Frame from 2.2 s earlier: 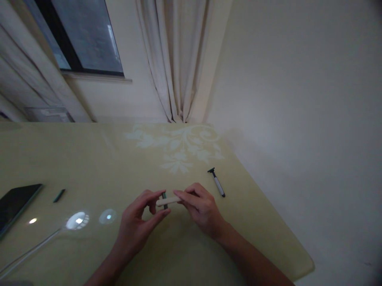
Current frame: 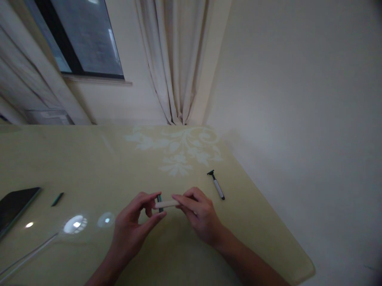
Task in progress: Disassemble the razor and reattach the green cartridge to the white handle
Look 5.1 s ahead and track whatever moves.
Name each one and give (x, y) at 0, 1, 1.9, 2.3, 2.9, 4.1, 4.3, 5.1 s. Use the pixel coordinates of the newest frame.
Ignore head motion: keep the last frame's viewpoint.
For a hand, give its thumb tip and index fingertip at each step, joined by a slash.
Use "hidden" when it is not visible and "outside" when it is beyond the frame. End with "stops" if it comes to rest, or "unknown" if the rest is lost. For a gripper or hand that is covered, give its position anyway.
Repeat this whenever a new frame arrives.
green razor cartridge: (160, 203) (164, 205) (163, 205) (161, 200) (174, 201) (205, 184) (205, 184) (186, 188)
white toothbrush: (171, 203) (178, 196) (174, 202) (172, 203) (224, 165) (218, 178) (214, 181) (194, 192)
white and black razor handle: (218, 188) (218, 188) (218, 188) (218, 188) (218, 188) (218, 188) (218, 188) (190, 193)
dark green razor cartridge: (211, 172) (211, 172) (211, 172) (211, 172) (211, 172) (211, 172) (211, 172) (183, 176)
left hand: (162, 208)/(161, 193) (164, 210)/(163, 195) (164, 209)/(163, 195) (163, 208)/(162, 194) (175, 206)/(174, 195) (198, 194)/(195, 189) (186, 205)/(185, 211) (164, 199)/(165, 199)
right hand: (180, 203)/(172, 195) (182, 200)/(175, 192) (181, 202)/(172, 195) (179, 203)/(171, 196) (221, 167)/(221, 174) (215, 175)/(218, 171) unknown

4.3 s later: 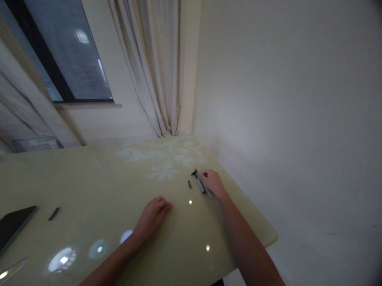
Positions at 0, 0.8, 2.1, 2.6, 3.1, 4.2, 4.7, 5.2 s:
green razor cartridge: (189, 184) (172, 190) (131, 199) stops
white toothbrush: (198, 181) (181, 193) (144, 205) (146, 201) (144, 193) stops
white and black razor handle: (199, 184) (174, 192) (136, 199) (137, 199) (135, 194) (147, 203) (145, 204) (144, 207)
dark green razor cartridge: (193, 173) (168, 179) (132, 188) (134, 188) (132, 182) (138, 198) (137, 201) (135, 202)
left hand: (172, 204)/(172, 210) (152, 201)/(154, 203) (141, 205)/(137, 214) (140, 209)/(138, 218) (139, 204)/(133, 217) (146, 213)/(149, 201) (143, 224)/(148, 206) (140, 229)/(149, 206)

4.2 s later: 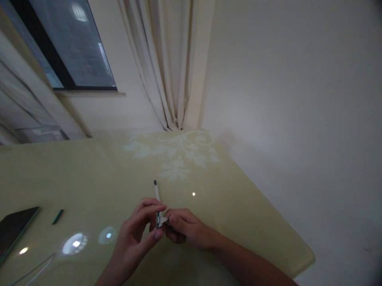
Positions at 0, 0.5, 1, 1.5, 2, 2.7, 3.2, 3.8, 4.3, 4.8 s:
white and black razor handle: (169, 225) (167, 228) (167, 232) (167, 233) (166, 236) (196, 197) (217, 174) (220, 174) (198, 193) (186, 202)
dark green razor cartridge: (158, 219) (158, 228) (156, 229) (155, 233) (152, 236) (167, 219) (206, 184) stops
left hand: (162, 226)/(164, 210) (160, 242)/(163, 217) (158, 249)/(165, 218) (157, 253)/(166, 221) (154, 263)/(165, 225) (173, 222)/(171, 205) (204, 182)/(200, 176) (204, 182)/(200, 176) (145, 205)/(142, 192) (151, 205)/(149, 197)
right hand: (172, 217)/(170, 236) (168, 227)/(165, 243) (167, 232)/(166, 248) (167, 234)/(169, 248) (167, 237)/(170, 250) (196, 190)/(189, 203) (218, 162)/(210, 167) (222, 161)/(214, 166) (195, 178)/(188, 188) (182, 193)/(177, 207)

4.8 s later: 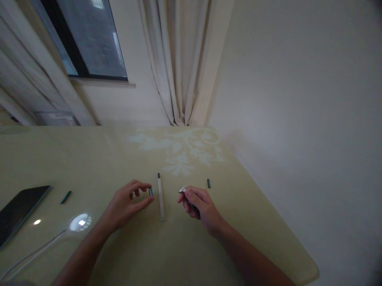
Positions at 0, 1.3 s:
green razor cartridge: (151, 192) (174, 209)
left hand: (153, 198)/(151, 189) (174, 215)/(176, 200)
right hand: (185, 190)/(179, 203) (175, 205)/(179, 210)

